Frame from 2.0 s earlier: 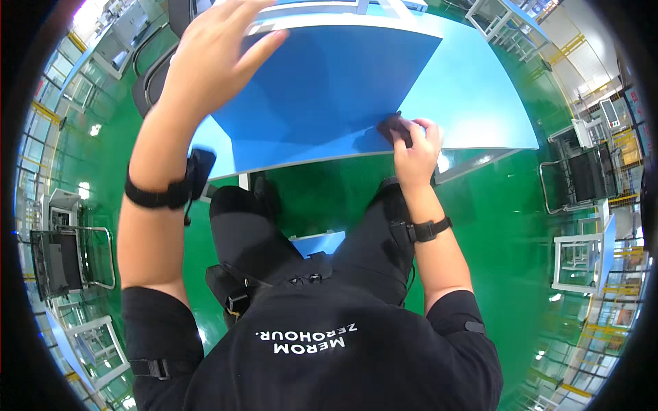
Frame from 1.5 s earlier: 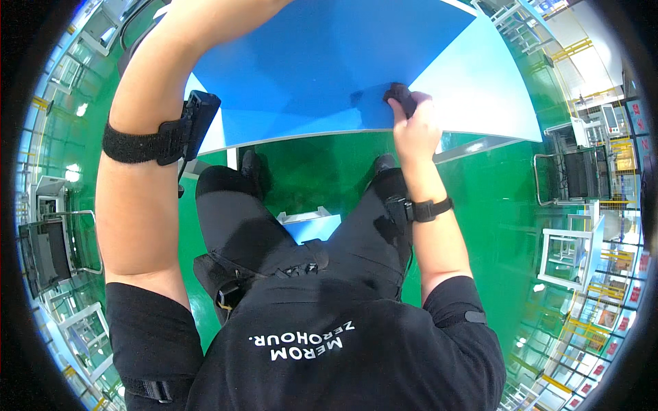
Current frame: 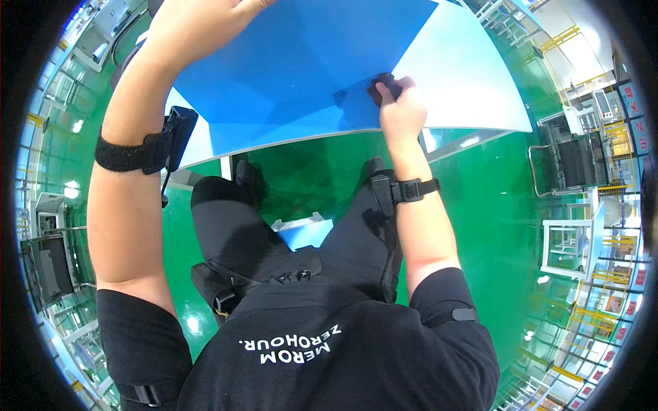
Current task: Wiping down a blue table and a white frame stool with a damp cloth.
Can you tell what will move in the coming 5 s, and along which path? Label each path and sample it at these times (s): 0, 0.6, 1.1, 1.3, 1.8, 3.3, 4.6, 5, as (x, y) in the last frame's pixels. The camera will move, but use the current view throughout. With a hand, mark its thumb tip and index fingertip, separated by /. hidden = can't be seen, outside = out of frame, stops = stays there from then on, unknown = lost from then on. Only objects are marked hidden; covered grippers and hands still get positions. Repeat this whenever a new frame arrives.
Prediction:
white frame stool with blue seat: (303, 51) (299, 48) (296, 43) (305, 39) (303, 42) (281, 41) (303, 32) (288, 35)
brown cloth: (383, 88) (279, 94) (321, 66) (254, 103) (405, 31) outside (402, 86) (387, 92)
left hand: outside outside outside outside outside outside outside (329, 88)/(327, 66)
right hand: (378, 84)/(391, 87) (276, 99)/(291, 97) (313, 66)/(330, 68) (245, 103)/(259, 100) (397, 26)/(409, 33) outside (409, 68)/(400, 60) (405, 71)/(392, 61)

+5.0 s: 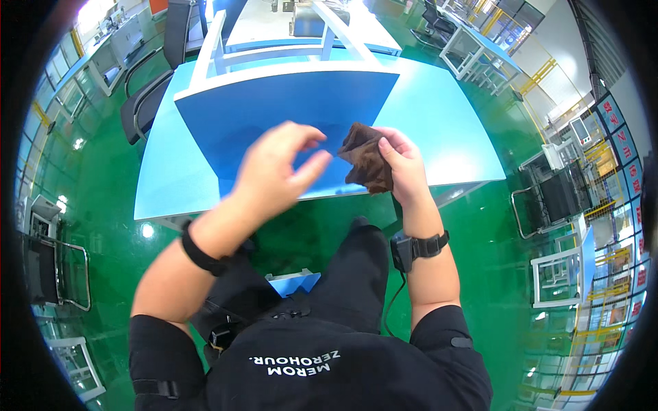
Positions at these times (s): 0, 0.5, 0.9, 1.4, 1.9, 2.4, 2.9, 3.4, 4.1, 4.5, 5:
white frame stool with blue seat: (288, 108) (288, 108) (288, 108) (283, 106) (279, 98) (292, 77) (308, 82) (301, 79) (299, 82) (303, 75) (298, 71)
brown cloth: (366, 157) (351, 170) (355, 176) (384, 103) (384, 75) (357, 145) (413, 123) (374, 39) (333, 56) (313, 134) (348, 26)
left hand: (318, 156)/(317, 137) (353, 169)/(347, 160) (346, 186)/(348, 176) (209, 136)/(189, 119) (190, 110)/(208, 107) outside/(283, 6) (363, 14)/(313, 21) outside/(291, 17) outside/(296, 14) outside/(285, 20) (262, 0)/(267, 10)
right hand: (381, 138)/(370, 130) (369, 178)/(372, 161) (345, 192)/(347, 182) (374, 117)/(396, 94) (380, 88)/(391, 64) (367, 139)/(367, 127) (423, 111)/(427, 103) (364, 59)/(370, 33) (296, 80)/(304, 40) (328, 121)/(309, 117) (335, 42)/(356, 6)

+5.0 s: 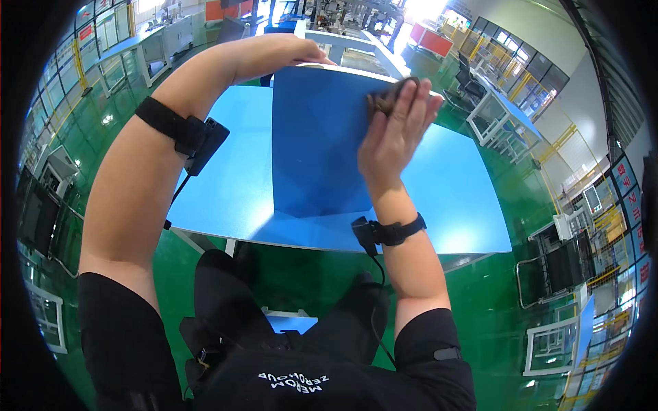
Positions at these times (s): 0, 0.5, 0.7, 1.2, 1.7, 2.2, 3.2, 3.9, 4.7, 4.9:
white frame stool with blue seat: (339, 128) (346, 124) (342, 123) (347, 123) (349, 122) (341, 118) (360, 122) (346, 130) (338, 183) (318, 167)
brown cloth: (393, 98) (297, 163) (375, 61) (288, 190) (321, 147) (287, 132) (289, 55) (415, 115) (398, 260) (357, 246)
left hand: (322, 55)/(323, 63) (319, 57)/(324, 63) (326, 48)/(331, 60) (329, 65)/(326, 71) (324, 62)/(315, 71) (322, 56)/(308, 67) (315, 16)/(325, 51) (350, 112)/(336, 82) (264, 254)/(294, 230) (256, 231)/(279, 215)
right hand: (379, 111)/(404, 79) (320, 159)/(299, 138) (364, 79)/(379, 40) (308, 204)/(282, 198) (340, 164)/(319, 149) (308, 166)/(284, 146) (290, 66)/(300, 55) (447, 95)/(437, 95) (385, 265)/(390, 247) (352, 253)/(359, 238)

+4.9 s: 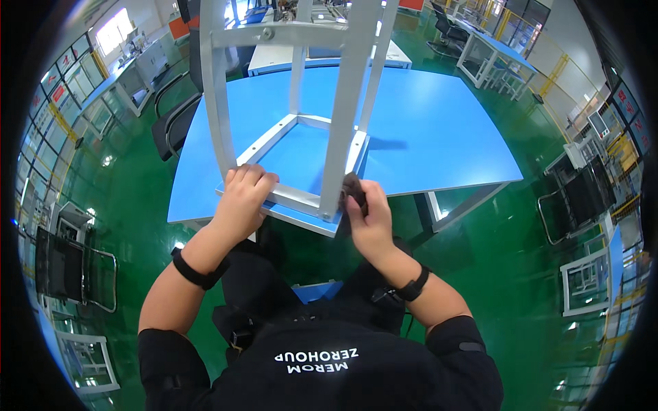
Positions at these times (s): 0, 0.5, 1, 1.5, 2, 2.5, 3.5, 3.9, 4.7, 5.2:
white frame stool with blue seat: (298, 128) (294, 128) (293, 128) (292, 131) (292, 134) (288, 143) (287, 138) (289, 141) (293, 133) (313, 122)
brown cloth: (353, 192) (326, 184) (380, 167) (366, 141) (330, 199) (350, 168) (351, 127) (336, 153) (326, 220) (358, 200)
left hand: (258, 201)/(274, 180) (265, 187)/(269, 184) (309, 220)/(308, 188) (308, 223)/(308, 194) (307, 231)/(311, 192) (296, 230)/(313, 192) (299, 227)/(310, 189) (300, 227)/(310, 193) (310, 221)/(316, 191) (284, 179)/(263, 155)
right hand: (349, 199)/(353, 184) (327, 187)/(334, 177) (380, 148)/(385, 143) (366, 146)/(365, 144) (332, 203)/(332, 197) (350, 170)/(349, 167) (354, 123)/(354, 120) (338, 153)/(335, 147) (328, 209)/(328, 200) (360, 196)/(364, 188)

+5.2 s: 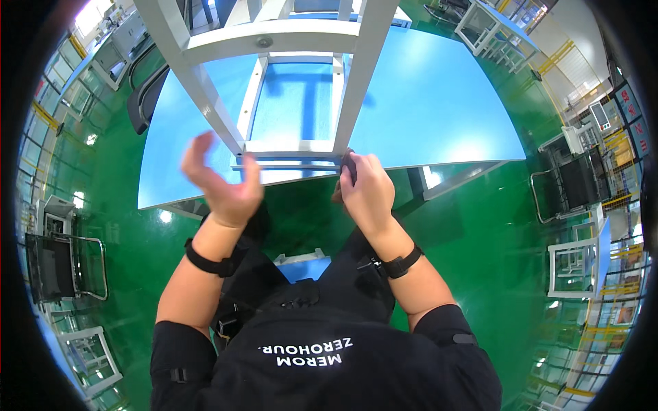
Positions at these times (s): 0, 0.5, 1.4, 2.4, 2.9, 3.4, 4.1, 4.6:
white frame stool with blue seat: (293, 82) (292, 86) (304, 89) stops
brown cloth: (347, 173) (347, 163) (323, 183) (353, 164) (349, 165) (335, 171) (343, 168) (354, 162)
left hand: (258, 153)/(228, 127) (249, 149)/(240, 132) (273, 172)/(280, 157) (278, 169)/(283, 155) stops
right hand: (348, 168)/(353, 160) (338, 170)/(344, 166) (331, 160)/(337, 157) (358, 153)/(362, 148) (356, 152)/(359, 146) (346, 156)/(349, 150) (351, 154)/(353, 148) (359, 152)/(361, 146)

